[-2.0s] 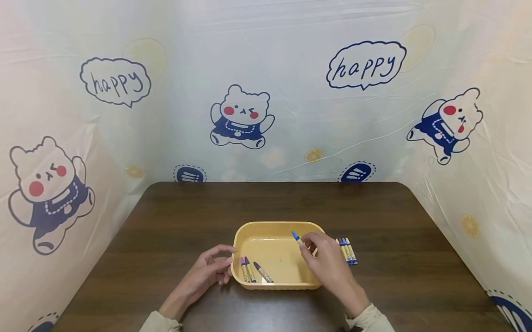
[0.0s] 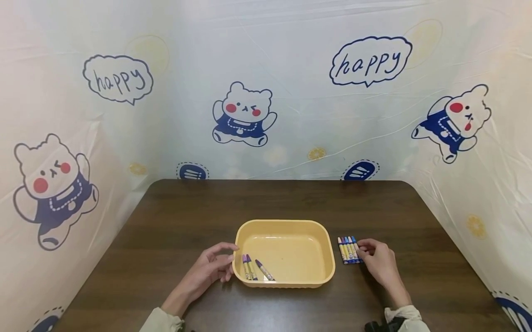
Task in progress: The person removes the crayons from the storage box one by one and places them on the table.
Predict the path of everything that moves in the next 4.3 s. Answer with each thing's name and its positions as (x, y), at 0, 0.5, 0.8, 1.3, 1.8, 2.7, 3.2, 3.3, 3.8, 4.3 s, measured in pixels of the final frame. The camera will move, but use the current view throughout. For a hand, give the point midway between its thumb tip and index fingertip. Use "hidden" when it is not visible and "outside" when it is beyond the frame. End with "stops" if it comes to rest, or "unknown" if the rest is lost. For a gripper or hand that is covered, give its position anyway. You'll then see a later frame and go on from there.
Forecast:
right hand: (351, 249) (351, 249) (351, 250) (350, 244) (333, 233) (256, 240) (246, 269) (246, 271) (257, 272) (259, 268)

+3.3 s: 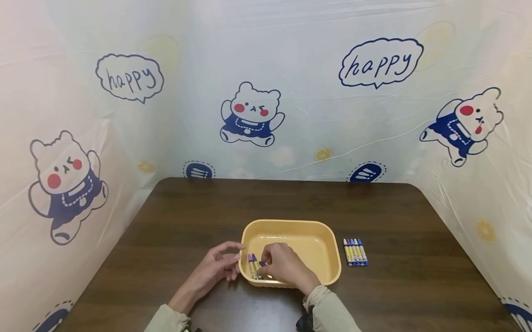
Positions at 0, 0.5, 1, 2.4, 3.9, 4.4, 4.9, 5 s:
dark blue crayon: (267, 269) (270, 269) (272, 267) (281, 249) (336, 239) (359, 243) (371, 251) (371, 251)
right hand: (252, 270) (263, 272) (266, 268) (273, 249) (327, 240) (352, 238) (363, 246) (364, 247)

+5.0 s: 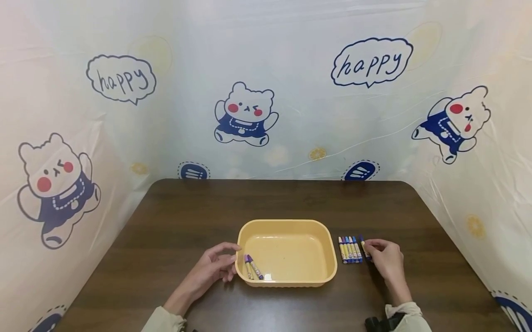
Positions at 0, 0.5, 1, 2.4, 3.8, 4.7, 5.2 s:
dark purple crayon: (255, 267) (255, 267) (255, 267) (255, 267) (272, 261) (284, 246) (311, 240)
right hand: (358, 245) (356, 248) (355, 247) (288, 240) (272, 268) (279, 250) (304, 245)

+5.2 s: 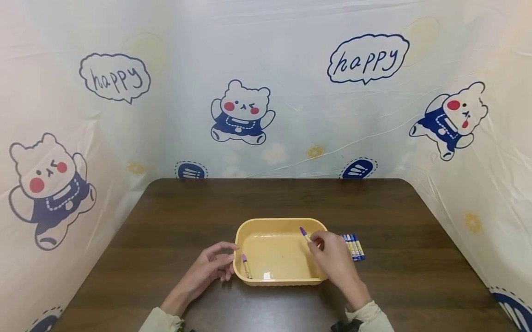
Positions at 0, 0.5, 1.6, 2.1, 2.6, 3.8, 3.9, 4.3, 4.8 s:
dark purple crayon: (308, 239) (351, 231) (359, 245) stops
light pinkish-purple crayon: (247, 267) (247, 267) (247, 267) (247, 267) (247, 267) (247, 267) (247, 267) (246, 264) (258, 262)
right hand: (302, 243) (342, 232) (354, 244) (357, 244) (357, 245) (276, 243) (267, 246) (245, 265) (254, 268)

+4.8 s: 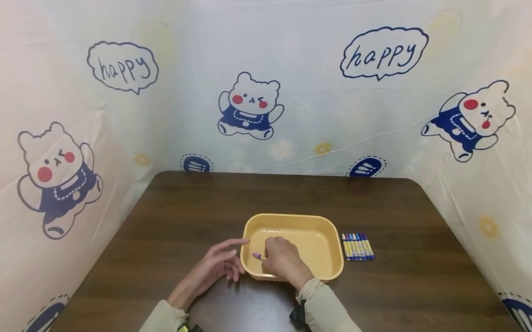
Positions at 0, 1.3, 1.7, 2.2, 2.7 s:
light pinkish-purple crayon: (263, 259) (279, 235) (306, 237) (366, 229) (373, 243)
right hand: (259, 265) (275, 241) (300, 242) (360, 234) (369, 248)

